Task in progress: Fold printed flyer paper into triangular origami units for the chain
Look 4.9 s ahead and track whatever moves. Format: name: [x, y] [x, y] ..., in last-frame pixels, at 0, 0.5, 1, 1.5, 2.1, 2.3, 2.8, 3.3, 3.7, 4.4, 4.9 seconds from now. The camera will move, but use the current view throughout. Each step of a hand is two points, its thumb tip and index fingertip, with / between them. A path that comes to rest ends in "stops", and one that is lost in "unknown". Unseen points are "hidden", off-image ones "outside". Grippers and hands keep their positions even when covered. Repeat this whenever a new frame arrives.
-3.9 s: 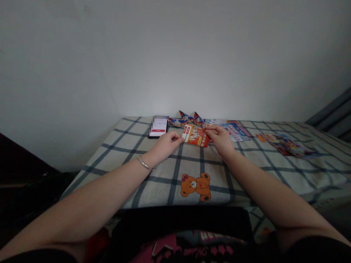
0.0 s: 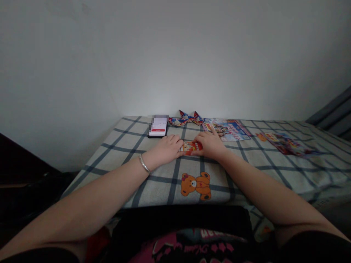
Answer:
red-orange printed flyer paper: [190, 148] [190, 148] [191, 148] [190, 143] [189, 143] [189, 143] [189, 143] [190, 141] [192, 139] [185, 138] [185, 138]
left hand: [183, 153]/[179, 146] [180, 153]/[181, 144] [181, 154]/[185, 150] [185, 151]/[187, 151] [176, 152]/[178, 154] [176, 152]/[177, 155] [180, 148]/[182, 139] [180, 148]/[188, 137] [182, 145]/[193, 134] [182, 149]/[186, 144] [184, 152]/[184, 149]
right hand: [190, 152]/[195, 144] [197, 154]/[197, 143] [199, 153]/[196, 146] [195, 148]/[190, 150] [207, 146]/[201, 149] [207, 147]/[201, 149] [203, 147]/[202, 148] [201, 144]/[197, 132] [203, 139]/[195, 132] [198, 147]/[194, 146] [194, 151]/[191, 152]

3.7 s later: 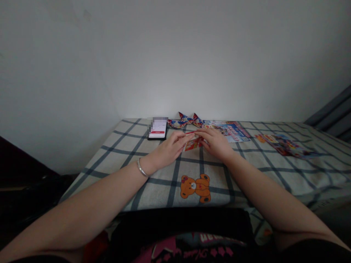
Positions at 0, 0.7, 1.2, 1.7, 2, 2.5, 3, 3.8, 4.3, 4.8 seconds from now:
red-orange printed flyer paper: [192, 141] [184, 140] [184, 140] [189, 143] [189, 144] [188, 143] stops
left hand: [181, 147]/[193, 136] [181, 151]/[186, 146] [184, 154]/[184, 151] [183, 153]/[189, 147] [183, 152]/[188, 146] [183, 152]/[186, 149] [184, 157]/[191, 155] [186, 159]/[191, 159] [184, 159]/[190, 158] [185, 161]/[193, 158]
right hand: [202, 141]/[194, 134] [197, 149]/[193, 148] [194, 153]/[191, 154] [203, 154]/[197, 156] [199, 148]/[199, 152] [195, 145]/[196, 147] stops

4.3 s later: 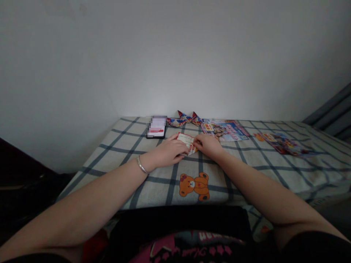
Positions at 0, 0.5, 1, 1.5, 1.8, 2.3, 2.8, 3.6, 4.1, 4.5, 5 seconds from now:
left hand: [183, 157]/[189, 156] [184, 159]/[192, 157] [186, 161]/[191, 156] [185, 159]/[190, 152] [185, 158]/[189, 152] [184, 158]/[187, 153] [184, 159]/[184, 156] [183, 156]/[181, 153] [181, 151]/[182, 151] [178, 147]/[178, 147] [187, 150]/[189, 149]
right hand: [195, 143]/[195, 144] [195, 144]/[195, 144] [193, 147]/[194, 146] [193, 148]/[190, 146] [194, 148]/[191, 149] [196, 148]/[195, 149] [206, 143]/[205, 144] [200, 149]/[201, 149] [196, 150]/[195, 151] [195, 153]/[194, 147] [193, 148]/[192, 148]

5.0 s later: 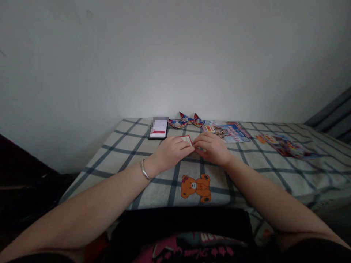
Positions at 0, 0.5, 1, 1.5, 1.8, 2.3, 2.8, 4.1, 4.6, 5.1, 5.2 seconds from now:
red-orange printed flyer paper: [186, 142] [195, 141] [194, 139] [191, 142] [193, 143] [194, 146] [187, 144] [188, 147] stops
left hand: [189, 151]/[191, 150] [187, 151]/[190, 150] [182, 145]/[186, 131] [179, 138]/[182, 132] [178, 138]/[180, 130] [186, 154]/[192, 153] [185, 158]/[188, 155] [186, 157]/[189, 147] stops
right hand: [194, 149]/[194, 150] [204, 143]/[198, 141] [207, 138]/[203, 136] [204, 136]/[204, 134] [204, 136]/[204, 133] [204, 141]/[201, 135] [203, 143]/[200, 144] [197, 155]/[195, 157] [194, 149]/[197, 151] [192, 148]/[194, 149] [192, 148]/[194, 149]

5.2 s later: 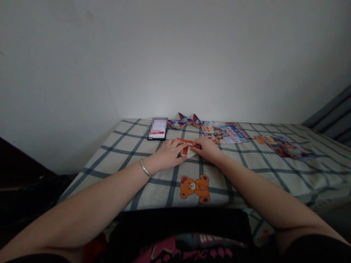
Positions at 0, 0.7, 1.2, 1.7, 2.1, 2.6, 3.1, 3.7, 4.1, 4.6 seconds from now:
left hand: [187, 157]/[187, 147] [187, 158]/[188, 146] [187, 156]/[188, 150] [187, 157]/[187, 154] [185, 155]/[186, 156] [185, 154]/[185, 155] [185, 154]/[185, 155] [186, 154]/[185, 154] [186, 156]/[186, 154] [181, 159]/[187, 158]
right hand: [191, 149]/[193, 149] [191, 149]/[194, 148] [194, 154]/[192, 150] [193, 152]/[189, 147] [192, 149]/[189, 146] [192, 151]/[189, 153] [193, 154]/[190, 155] [201, 148]/[199, 149] [204, 146]/[204, 147] [202, 145]/[200, 141]

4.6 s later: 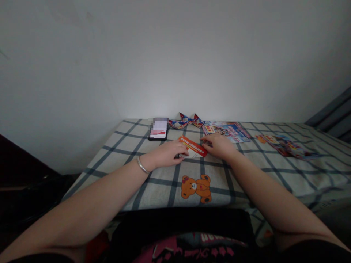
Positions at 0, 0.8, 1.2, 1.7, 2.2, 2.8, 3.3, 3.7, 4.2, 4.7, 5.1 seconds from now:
red-orange printed flyer paper: [191, 149] [195, 154] [193, 157] [190, 155] [189, 152] stops
left hand: [182, 159]/[188, 157] [182, 155]/[188, 162] [185, 155]/[185, 156] [186, 158]/[187, 153] [183, 154]/[188, 149] [182, 150]/[186, 149] [186, 160]/[183, 152] [186, 159]/[184, 151] [185, 158]/[184, 151] [189, 161]/[184, 151] [188, 159]/[182, 152]
right hand: [203, 145]/[201, 141] [200, 146]/[194, 139] [200, 146]/[196, 143] [199, 147]/[199, 143] [197, 153]/[193, 147] [195, 158]/[190, 149] [195, 160]/[188, 152] [195, 159]/[188, 152] [199, 158]/[188, 151] [198, 158]/[189, 148] [194, 160]/[191, 154]

